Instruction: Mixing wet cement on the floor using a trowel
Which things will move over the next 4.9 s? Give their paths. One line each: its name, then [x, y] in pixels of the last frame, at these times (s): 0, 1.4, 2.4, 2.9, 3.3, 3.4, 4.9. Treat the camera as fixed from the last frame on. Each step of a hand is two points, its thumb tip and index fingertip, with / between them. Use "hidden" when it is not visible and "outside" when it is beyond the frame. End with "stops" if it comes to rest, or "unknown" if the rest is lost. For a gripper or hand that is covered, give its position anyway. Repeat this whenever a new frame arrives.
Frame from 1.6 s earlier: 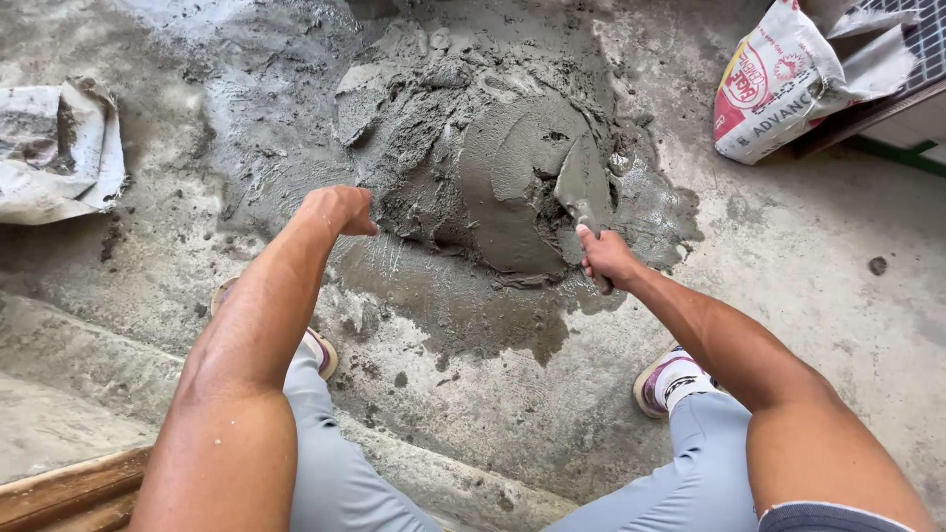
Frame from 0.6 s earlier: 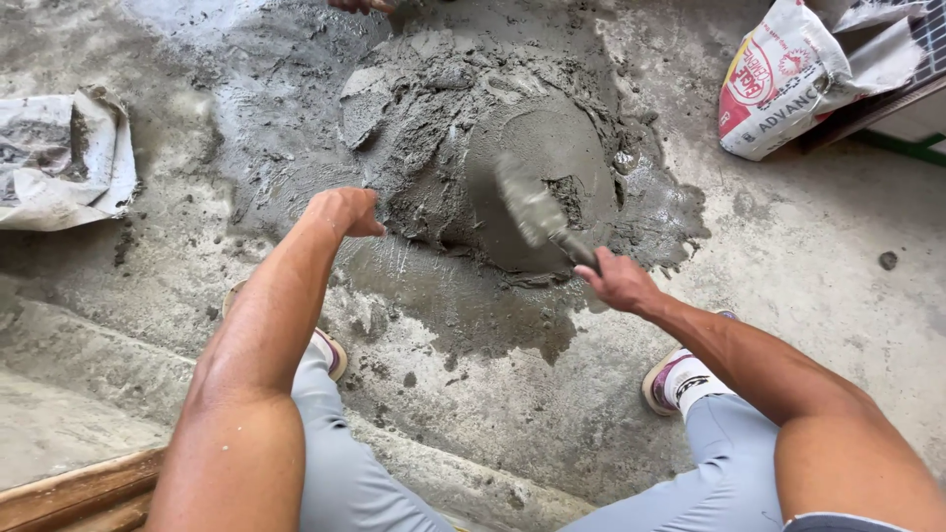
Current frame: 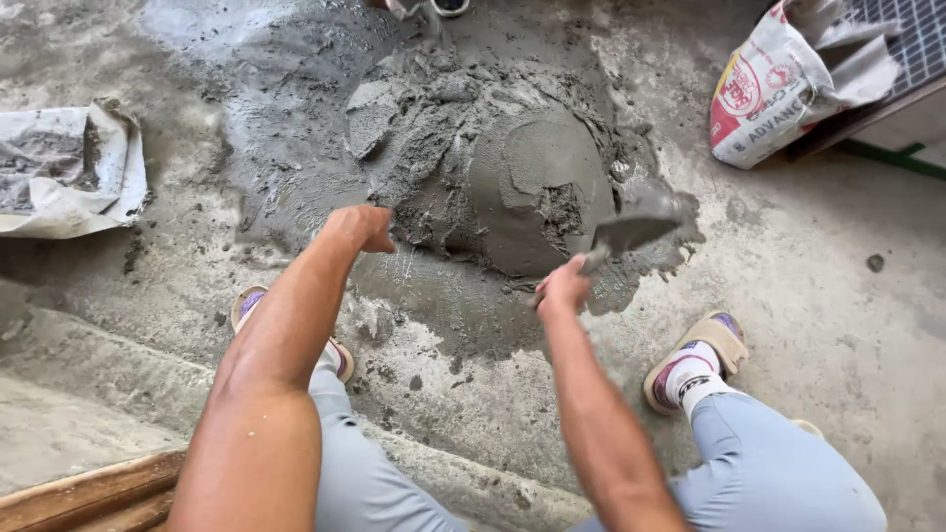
cement-covered pointed trowel: [618, 241] [550, 226] [496, 202] [611, 253] [569, 233] stops
right hand: [584, 256]/[556, 272] [513, 268]/[508, 283] [498, 249]/[498, 269] [593, 276]/[574, 290] [557, 267]/[548, 286] [551, 262]/[545, 280] [559, 257]/[554, 277]

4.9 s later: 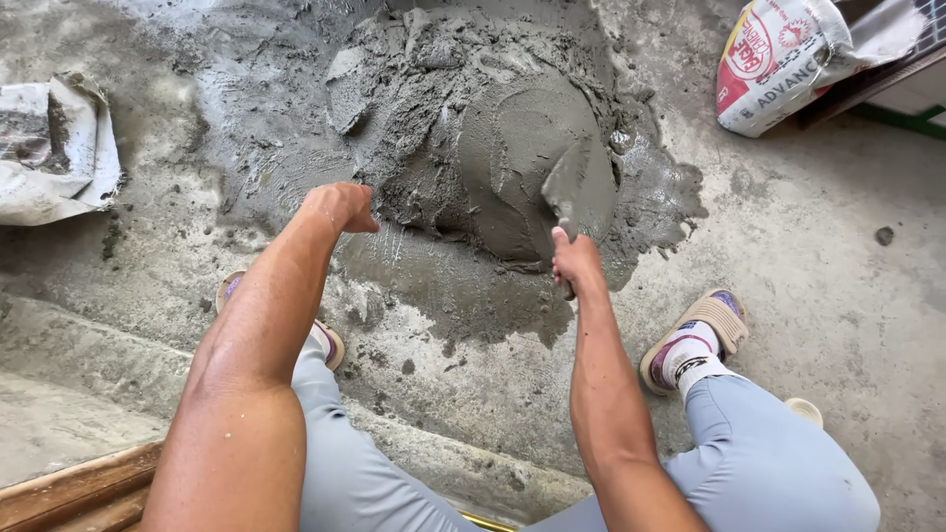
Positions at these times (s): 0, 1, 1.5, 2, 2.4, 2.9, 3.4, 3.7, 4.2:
cement-covered pointed trowel: [566, 204] [591, 259] [565, 208] [593, 145] [584, 178] [567, 234] [572, 159] [584, 152] [537, 234]
right hand: [559, 235]/[554, 255] [643, 262]/[657, 245] [614, 220]/[631, 203] [617, 181]/[641, 197] [625, 207]/[648, 211] [617, 243]/[635, 228] [612, 189]/[635, 186] [622, 181]/[646, 180] [584, 242]/[600, 225]

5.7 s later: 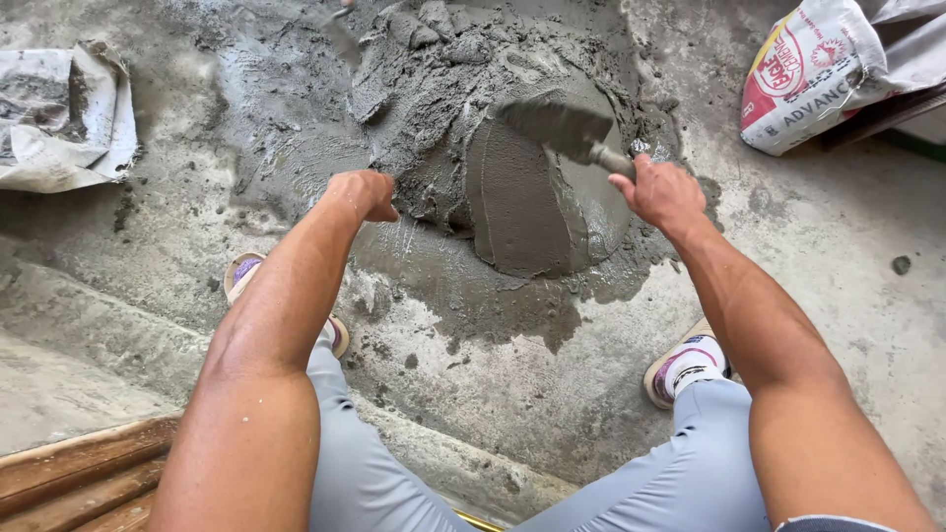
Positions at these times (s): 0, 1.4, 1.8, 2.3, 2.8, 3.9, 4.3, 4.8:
cement-covered pointed trowel: [582, 139] [560, 292] [555, 264] [557, 188] [569, 135] [531, 221] [533, 173] [569, 150]
right hand: [618, 174]/[641, 179] [598, 294]/[624, 291] [588, 268]/[612, 263] [599, 205]/[624, 217] [602, 166]/[613, 201] [570, 231]/[596, 223] [578, 197]/[604, 206] [600, 168]/[605, 204]

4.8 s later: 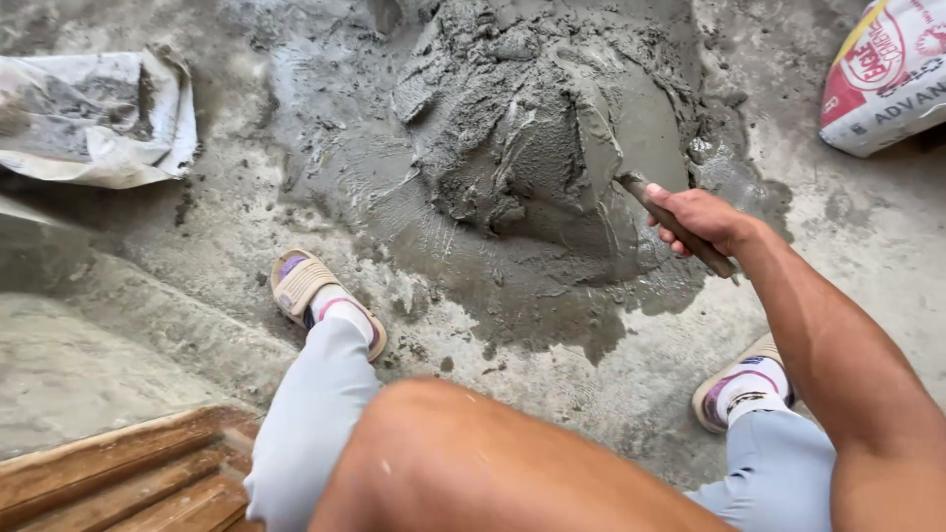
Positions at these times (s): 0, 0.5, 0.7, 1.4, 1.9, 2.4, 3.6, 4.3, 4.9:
cement-covered pointed trowel: [618, 168] [621, 195] [622, 187] [631, 280] [621, 290] [604, 160] [501, 252] [575, 141] [589, 130]
right hand: [650, 189]/[652, 226] [642, 224]/[649, 236] [637, 221]/[650, 234] [680, 288]/[698, 277] [665, 297]/[678, 278] [639, 197]/[659, 211] [538, 271]/[559, 261] [601, 174]/[596, 203] [582, 227]/[575, 209]

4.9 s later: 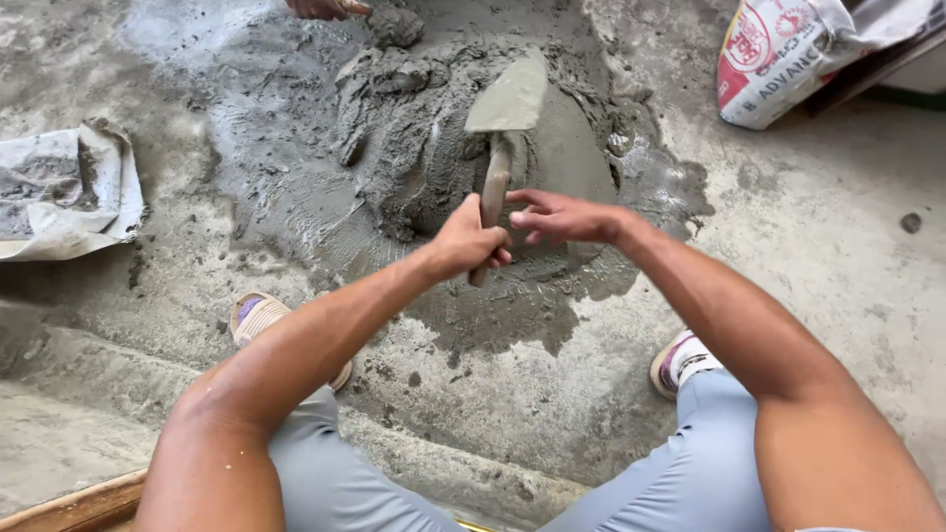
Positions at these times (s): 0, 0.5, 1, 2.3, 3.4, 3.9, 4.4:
cement-covered pointed trowel: [503, 130] [556, 255] [561, 277] [505, 107] [592, 233] [549, 140] [577, 170]
left hand: [505, 236]/[496, 218] [529, 267]/[516, 256] [503, 275]/[503, 280] [504, 178]/[494, 188] [560, 256]/[544, 252] [529, 193]/[511, 204] [554, 215]/[541, 220]
right hand: [514, 221]/[511, 206] [707, 222]/[733, 220] [622, 214]/[637, 205] [613, 238]/[625, 231] [661, 229]/[679, 240] [651, 229]/[669, 238] [669, 210]/[684, 210]

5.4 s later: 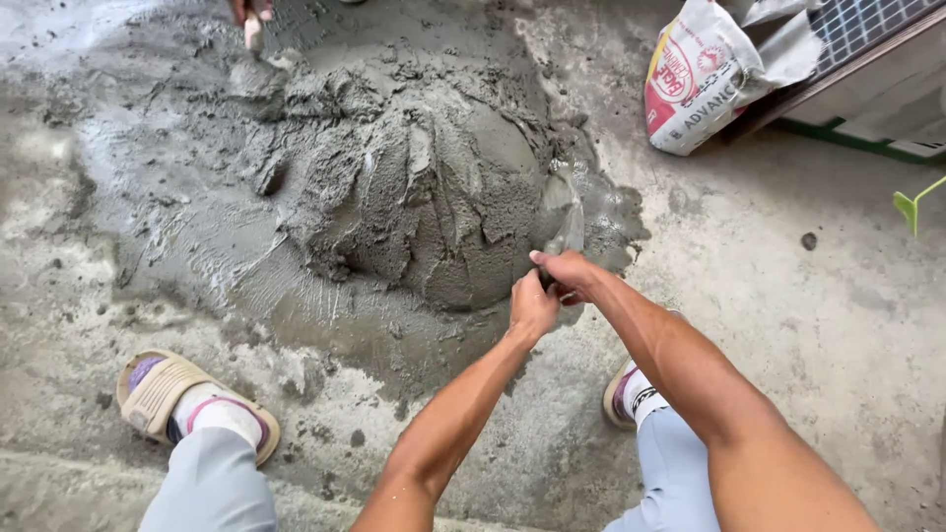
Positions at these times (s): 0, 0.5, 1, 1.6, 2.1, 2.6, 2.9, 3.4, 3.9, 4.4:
cement-covered pointed trowel: [562, 244] [517, 173] [483, 239] [490, 316] [477, 224] [459, 190] [440, 296] [438, 278] [432, 197] [458, 166]
left hand: [557, 286]/[553, 284] [522, 257]/[503, 217] [340, 287]/[335, 279] [363, 298]/[364, 279] [391, 339]/[386, 325] [391, 352]/[387, 335] [400, 381]/[401, 367] [400, 354]/[399, 339] [392, 359]/[388, 341] [388, 362]/[384, 343]
right hand: [529, 259]/[547, 274] [509, 201]/[527, 176] [522, 262]/[532, 244] [511, 318]/[528, 302] [511, 240]/[535, 239] [479, 202]/[490, 229] [470, 293]/[494, 290] [465, 280]/[488, 270] [465, 214]/[487, 223] [483, 189]/[495, 209]

